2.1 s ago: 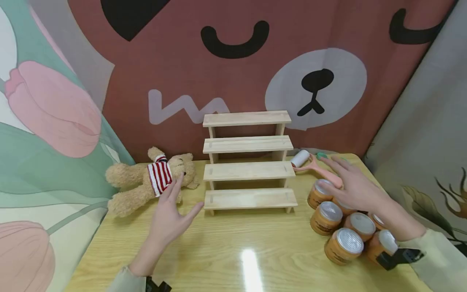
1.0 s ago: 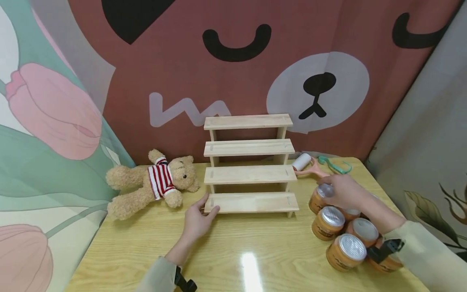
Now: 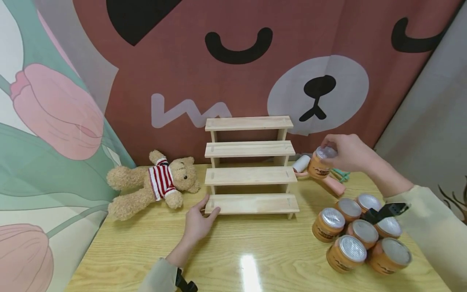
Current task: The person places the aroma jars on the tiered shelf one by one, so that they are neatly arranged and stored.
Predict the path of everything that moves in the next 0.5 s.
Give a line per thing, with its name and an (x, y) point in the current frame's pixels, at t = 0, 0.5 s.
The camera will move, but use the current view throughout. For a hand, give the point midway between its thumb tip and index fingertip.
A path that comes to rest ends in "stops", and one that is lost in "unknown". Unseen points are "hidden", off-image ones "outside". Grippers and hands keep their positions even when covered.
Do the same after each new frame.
orange aroma jar with silver lid: (321, 163) (312, 138)
right hand: (324, 156) (314, 128)

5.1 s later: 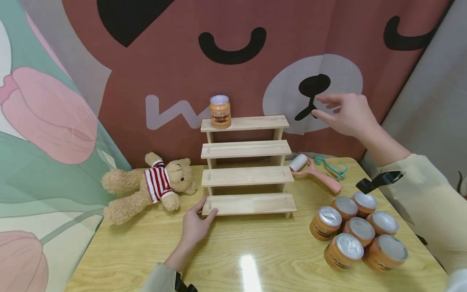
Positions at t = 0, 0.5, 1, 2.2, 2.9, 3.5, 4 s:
orange aroma jar with silver lid: (363, 204) (363, 204) (363, 204) (363, 204) (361, 192) (339, 158) (312, 128)
right hand: (317, 105) (341, 128) (357, 151) (355, 199) (360, 185) (341, 148) (315, 115)

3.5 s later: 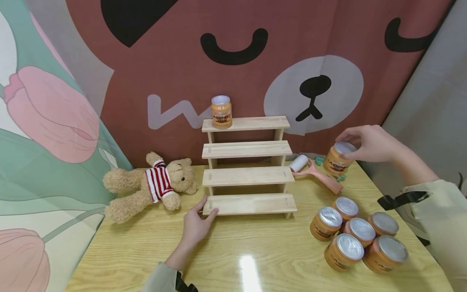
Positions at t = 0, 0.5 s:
orange aroma jar with silver lid: (339, 159) (313, 128)
right hand: (342, 149) (316, 116)

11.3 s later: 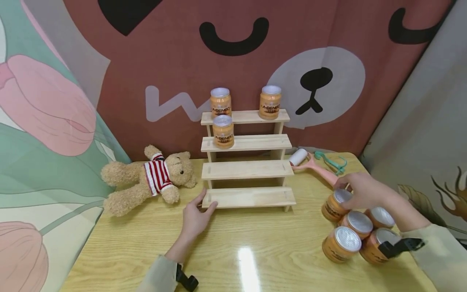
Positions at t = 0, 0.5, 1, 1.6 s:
orange aroma jar with silver lid: (336, 205) (326, 175) (307, 150) (291, 133)
right hand: (339, 199) (328, 169) (309, 144) (292, 125)

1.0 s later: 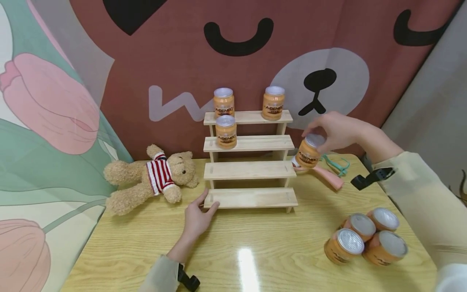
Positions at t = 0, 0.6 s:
orange aroma jar with silver lid: (310, 151) (295, 134)
right hand: (312, 145) (296, 125)

